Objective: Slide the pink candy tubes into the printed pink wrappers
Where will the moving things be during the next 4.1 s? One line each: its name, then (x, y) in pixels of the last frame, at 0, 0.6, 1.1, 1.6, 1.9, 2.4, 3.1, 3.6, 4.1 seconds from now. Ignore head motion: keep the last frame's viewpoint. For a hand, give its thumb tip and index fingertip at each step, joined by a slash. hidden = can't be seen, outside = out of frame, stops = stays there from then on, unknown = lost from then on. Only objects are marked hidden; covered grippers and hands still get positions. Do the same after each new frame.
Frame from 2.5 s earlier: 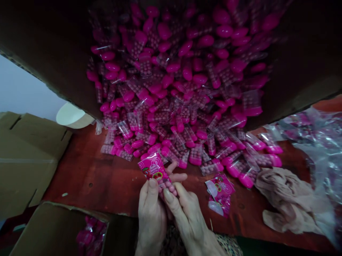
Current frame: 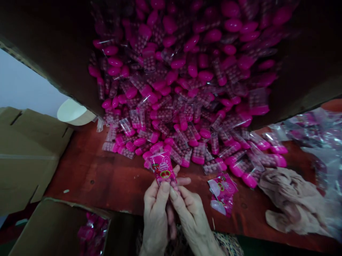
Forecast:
pink-capped candy tube: (167, 179) (161, 186) (160, 190) (160, 179) (162, 178) (168, 173) (168, 173) (170, 173) (163, 173)
printed pink wrapper: (163, 167) (155, 172) (156, 179) (157, 166) (158, 167) (165, 162) (166, 159) (167, 162) (159, 162)
left hand: (165, 178)/(170, 169) (145, 168)/(159, 165) (148, 171)/(160, 168) (150, 170)/(164, 167) (153, 174)/(165, 168) (157, 179)/(157, 171) (160, 176)/(165, 181) (166, 180)/(171, 186) (159, 167)/(163, 164)
right hand: (168, 187)/(164, 202) (166, 187)/(164, 204) (162, 191)/(160, 210) (167, 182)/(159, 194) (167, 181)/(161, 191) (173, 179)/(168, 191) (174, 175)/(166, 187) (177, 176)/(170, 187) (169, 177)/(165, 193)

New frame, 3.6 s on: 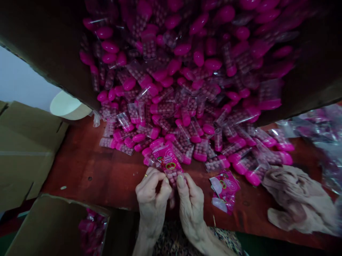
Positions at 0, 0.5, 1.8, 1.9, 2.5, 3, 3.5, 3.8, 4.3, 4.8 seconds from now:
pink-capped candy tube: (171, 171) (164, 172) (163, 173) (163, 173) (163, 174) (169, 186) (170, 189) (157, 197) (162, 213) (163, 209)
printed pink wrapper: (168, 160) (159, 160) (160, 166) (160, 167) (162, 169) (169, 189) (169, 186) (156, 192) (161, 209) (164, 210)
left hand: (167, 179)/(173, 186) (159, 165)/(164, 163) (157, 165)/(168, 169) (159, 167)/(168, 170) (165, 169)/(169, 164) (170, 192)/(179, 180) (162, 190)/(175, 182) (147, 179)/(164, 175) (156, 200)/(169, 197) (155, 204)/(169, 197)
right hand: (179, 175)/(171, 186) (171, 177)/(166, 192) (165, 188)/(171, 172) (165, 189)/(172, 175) (168, 187)/(173, 166) (179, 203)/(182, 182) (175, 203)/(174, 182) (166, 219)/(159, 194) unknown

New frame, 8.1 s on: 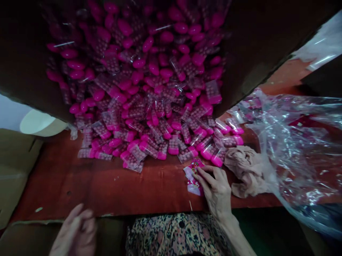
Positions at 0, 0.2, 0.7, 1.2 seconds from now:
left hand: (97, 209)/(92, 202) (166, 183)/(164, 179) (190, 172)/(192, 174) (188, 170)/(183, 174)
right hand: (198, 173)/(194, 168) (198, 172)/(193, 168) (208, 171)/(204, 163) (226, 175)/(218, 168)

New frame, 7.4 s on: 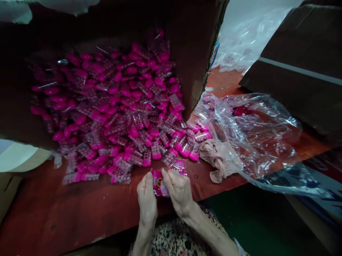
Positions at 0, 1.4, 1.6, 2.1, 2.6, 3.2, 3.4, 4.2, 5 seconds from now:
printed pink wrapper: (159, 183) (170, 171) (164, 173) (157, 175) (147, 181) (112, 188) (109, 186) (125, 176) (134, 169)
pink-capped candy tube: hidden hidden hidden hidden hidden hidden hidden (147, 180) (153, 176)
left hand: (152, 172)/(155, 183) (162, 174)/(160, 166) (167, 170)/(166, 168) (159, 176)/(158, 175) (150, 178)/(149, 177) (111, 180)/(110, 182) (106, 177)/(108, 179) (121, 170)/(124, 171) (138, 166)/(139, 170)
right hand: (162, 175)/(165, 191) (178, 167)/(177, 180) (172, 172)/(169, 179) (162, 180)/(163, 192) (155, 178)/(163, 194) (137, 164)/(137, 162) (140, 163)/(138, 163) (148, 185)/(147, 187) (154, 180)/(152, 182)

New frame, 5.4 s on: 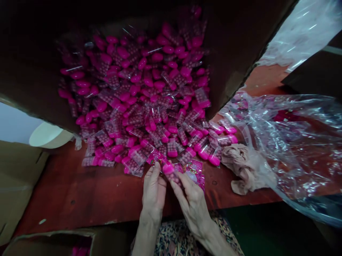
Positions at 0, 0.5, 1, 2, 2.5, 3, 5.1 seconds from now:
printed pink wrapper: (157, 160) (158, 161) (160, 163) (164, 164) (159, 164) (159, 167) hidden
pink-capped candy tube: (172, 174) (172, 172) (172, 175) (172, 177) (168, 180) (168, 184) hidden
left hand: (161, 162)/(161, 162) (166, 165)/(165, 161) (169, 168)/(168, 165) (170, 171)/(176, 170) (162, 173)/(170, 176) (164, 177)/(167, 180) (93, 207)/(99, 199)
right hand: (176, 181)/(170, 175) (174, 180)/(170, 179) (174, 182)/(170, 180) (172, 184)/(169, 182) (171, 184)/(168, 187) (166, 192)/(169, 177) (243, 173)/(244, 165)

